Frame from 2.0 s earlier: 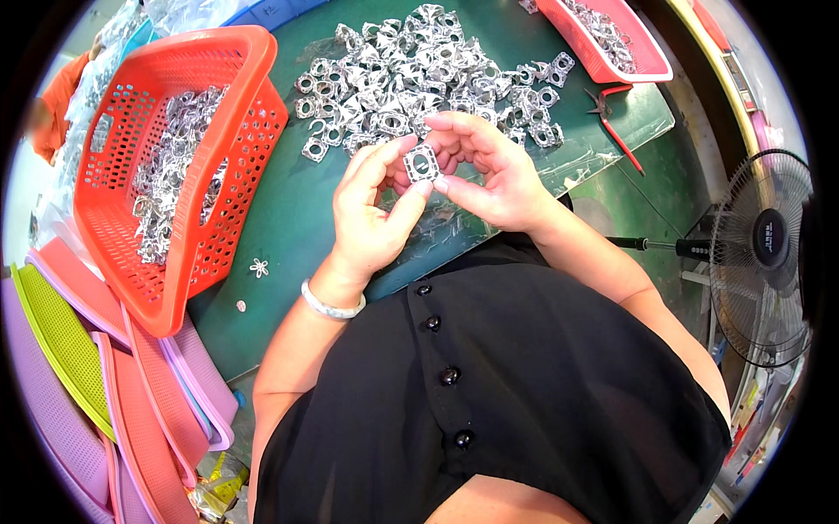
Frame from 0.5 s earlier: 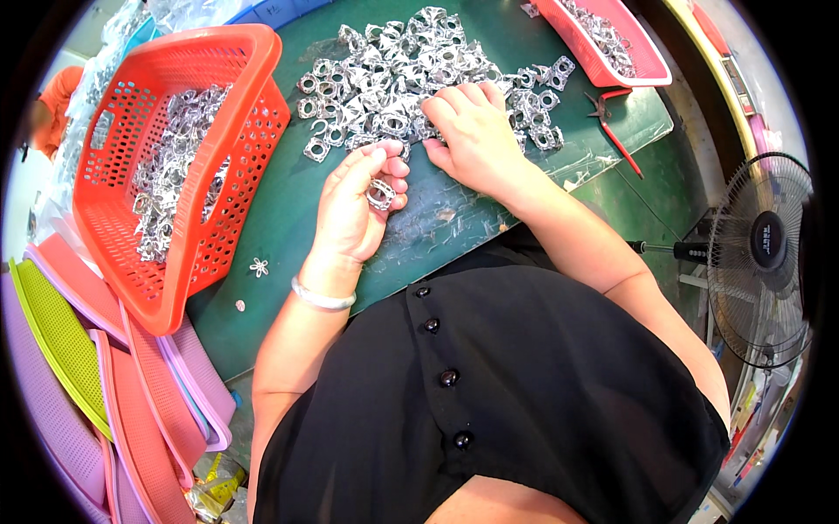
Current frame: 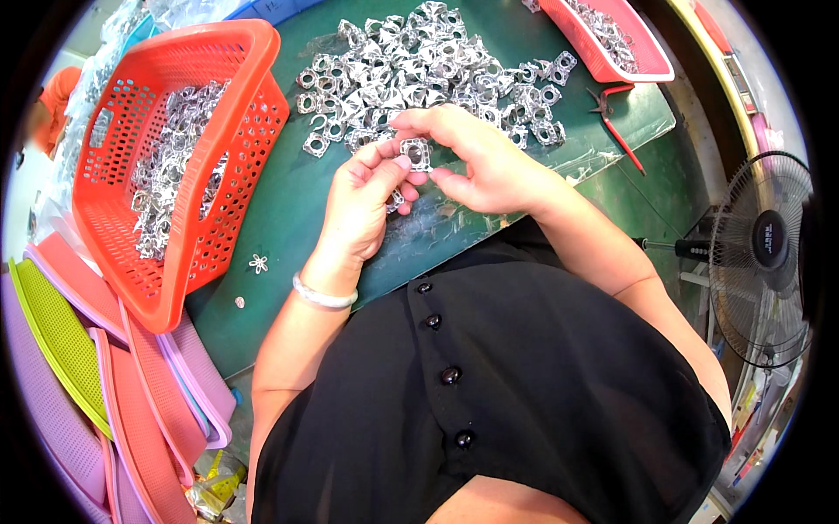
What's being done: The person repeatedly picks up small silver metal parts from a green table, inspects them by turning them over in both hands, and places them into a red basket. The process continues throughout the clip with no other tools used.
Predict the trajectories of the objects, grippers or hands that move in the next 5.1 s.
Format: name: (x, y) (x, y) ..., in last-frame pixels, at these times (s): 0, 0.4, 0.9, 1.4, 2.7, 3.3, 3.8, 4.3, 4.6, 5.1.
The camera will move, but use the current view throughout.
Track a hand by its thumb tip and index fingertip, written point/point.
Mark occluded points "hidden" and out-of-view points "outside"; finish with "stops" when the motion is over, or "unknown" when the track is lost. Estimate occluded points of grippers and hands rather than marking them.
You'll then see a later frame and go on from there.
silver square ring setting: (393, 200) (376, 192) (368, 190) (370, 190) (374, 190) (378, 193) (393, 202) stops
silver square ring setting: (416, 155) (392, 143) (391, 143) (398, 148) (403, 143) (411, 149) (419, 154) stops
left hand: (404, 158)/(410, 149) (373, 147)/(387, 143) (364, 148)/(383, 147) (367, 151)/(386, 142) (374, 149)/(389, 144) (379, 149)/(395, 144) (399, 156)/(410, 152) stops
right hand: (439, 171)/(401, 122) (434, 176)/(410, 119) (415, 172)/(398, 128) (425, 152)/(410, 143) (422, 146)/(408, 133) (432, 156)/(408, 138) (432, 153)/(409, 138) (434, 150)/(412, 139) (434, 149)/(414, 138) (437, 155)/(417, 139)

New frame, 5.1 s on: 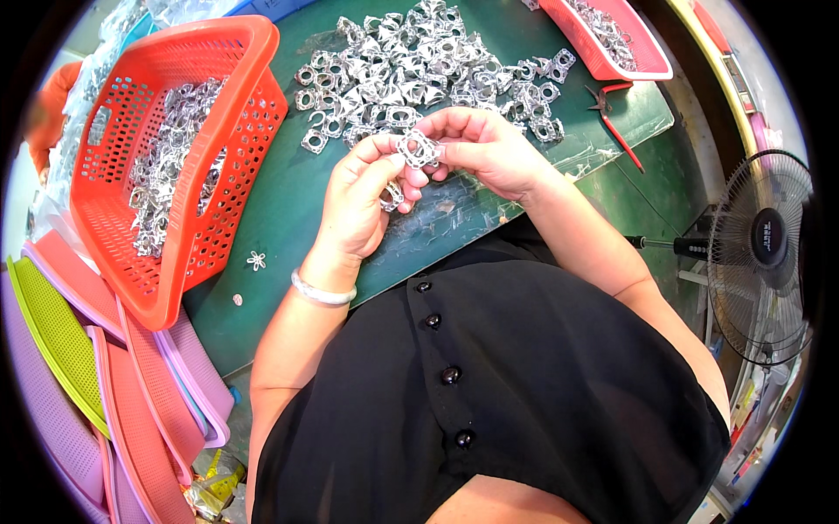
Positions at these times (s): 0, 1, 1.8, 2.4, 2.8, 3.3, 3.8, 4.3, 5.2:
silver square ring setting: (391, 196) (402, 195) (387, 171) (388, 172) (390, 173) (335, 161) hidden hidden hidden
silver square ring setting: (418, 149) (415, 142) (420, 150) (424, 152) (426, 153) (379, 124) hidden hidden hidden
left hand: (394, 152)/(408, 148) (412, 160)/(417, 145) (417, 164)/(421, 137) (418, 169)/(422, 140) (420, 169)/(424, 139) (370, 148)/(364, 115) (178, 136)/(155, 109) (392, 171)/(381, 141) (376, 159)/(384, 135)
right hand: (436, 151)/(416, 135) (438, 149)/(428, 108) (457, 159)/(445, 109) (457, 161)/(448, 111) (458, 162)/(449, 110) (464, 134)/(452, 106) (412, 154)/(400, 137) (409, 148)/(405, 146) (424, 147)/(401, 156)

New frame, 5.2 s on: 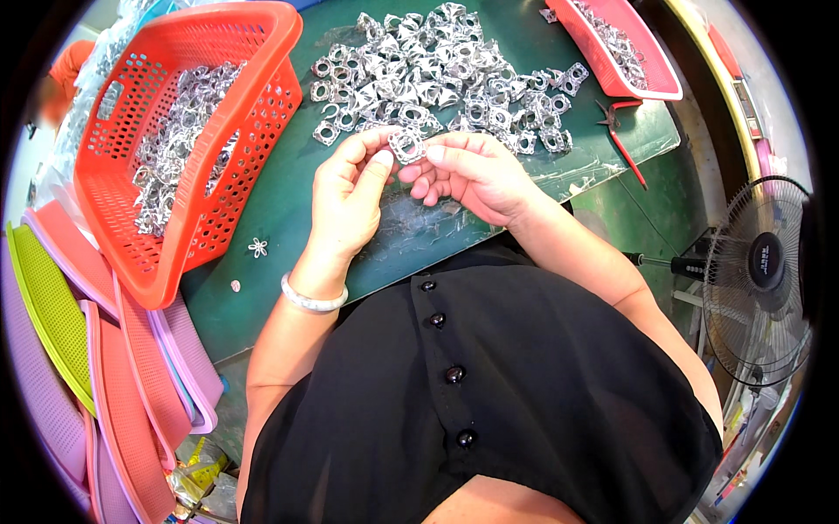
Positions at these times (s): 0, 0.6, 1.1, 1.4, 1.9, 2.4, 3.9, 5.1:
silver square ring setting: (406, 145) (409, 146) (412, 155) (406, 157) (378, 184) (382, 197) hidden (378, 195)
silver square ring setting: hidden hidden hidden hidden hidden (402, 142) (417, 157) (422, 162)
left hand: (387, 155)/(397, 133) (388, 155)/(400, 134) (400, 158)/(400, 136) (405, 170)/(388, 126) (383, 164)/(390, 141) (393, 157)/(397, 139) (410, 175)/(408, 149) (420, 187)/(407, 147)
right hand: (435, 147)/(412, 155) (439, 147)/(413, 156) (427, 163)/(416, 153) (437, 153)/(427, 132) (431, 126)/(424, 108) (432, 147)/(424, 137) (422, 167)/(413, 159) (445, 166)/(426, 121)

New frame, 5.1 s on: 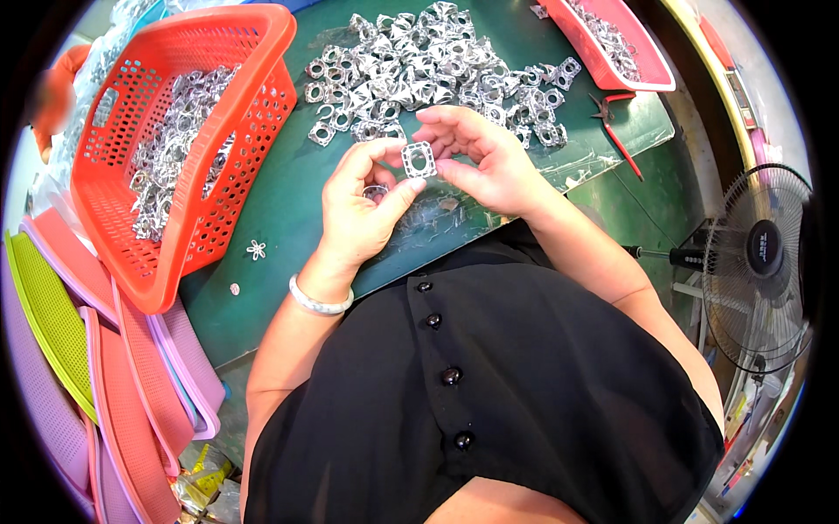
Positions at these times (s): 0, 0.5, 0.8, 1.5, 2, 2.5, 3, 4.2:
silver square ring setting: (418, 160) (418, 160) (419, 160) (383, 150) hidden hidden hidden hidden
silver square ring setting: hidden hidden hidden hidden hidden (426, 127) (420, 127) (398, 148)
left hand: (417, 185)/(403, 145) (420, 184)/(403, 147) (418, 184)/(404, 143) (360, 140)/(395, 147) (160, 93)/(132, 84) (352, 133)/(351, 119) (380, 151)/(378, 137) (408, 174)/(372, 105)
right hand: (441, 163)/(421, 119) (440, 161)/(420, 120) (440, 162)/(422, 123) (443, 114)/(434, 92) (418, 102)/(404, 81) (426, 127)/(409, 93) (438, 135)/(433, 124) (427, 165)/(425, 155)

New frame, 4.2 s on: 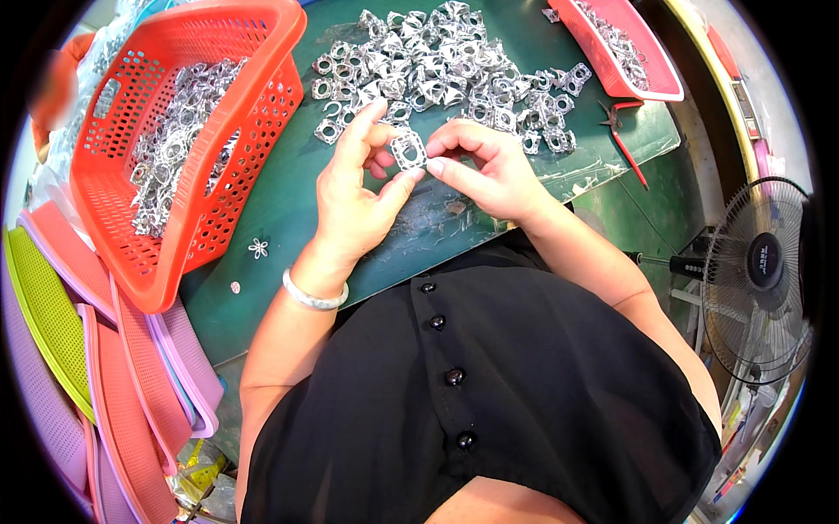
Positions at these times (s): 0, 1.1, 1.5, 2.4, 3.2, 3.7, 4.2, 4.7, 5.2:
silver square ring setting: (408, 149) (400, 146) (344, 156) hidden (374, 179) (375, 180) (351, 175) (325, 169) (334, 173)
silver square ring setting: (401, 136) (401, 136) (401, 136) (402, 146) (407, 148) (409, 147) (366, 129) (325, 144) (335, 154)
left hand: (416, 175)/(382, 105) (407, 169)/(394, 116) (325, 136)/(345, 125) (403, 157)/(403, 146) (406, 175)/(399, 126) (408, 175)/(394, 118) (343, 128)/(383, 130) (288, 129)/(329, 112) (332, 131)/(339, 119)
right hand: (436, 168)/(434, 157) (434, 160)/(431, 156) (415, 137)/(411, 118) (430, 166)/(420, 157) (430, 165)/(423, 158) (431, 162)/(428, 162) (434, 151)/(431, 149) (398, 132)/(396, 115) (391, 137)/(391, 122)

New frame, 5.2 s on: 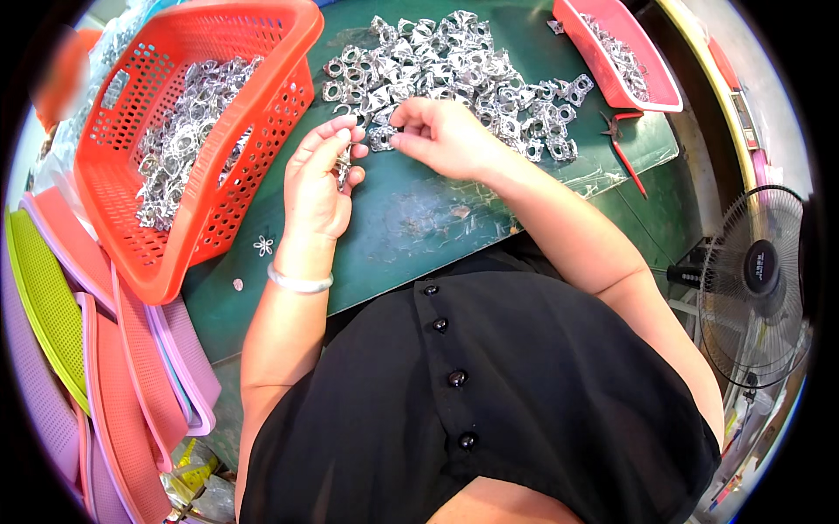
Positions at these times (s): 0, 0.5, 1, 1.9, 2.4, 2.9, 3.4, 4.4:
silver square ring setting: (342, 174) hidden hidden hidden hidden (373, 192) (373, 195) hidden
silver square ring setting: (343, 156) (346, 158) (360, 162) hidden hidden (384, 182) (385, 184) hidden
tangled silver ring settings: (383, 136) (398, 125) (401, 136) (405, 140) (413, 141) (408, 139) (410, 144) (417, 137)
left hand: (342, 133)/(349, 121) (378, 143)/(372, 123) (392, 151)/(391, 135) (393, 152)/(400, 146) (399, 154)/(405, 157) (385, 141)/(401, 160) (386, 144)/(404, 161) (405, 159)/(411, 166)
right hand: (399, 141)/(399, 127) (417, 120)/(421, 125) (422, 129)/(419, 132) (427, 129)/(424, 132) (436, 133)/(432, 139) (429, 127)/(423, 135) (422, 155)/(408, 126) (445, 136)/(425, 118)

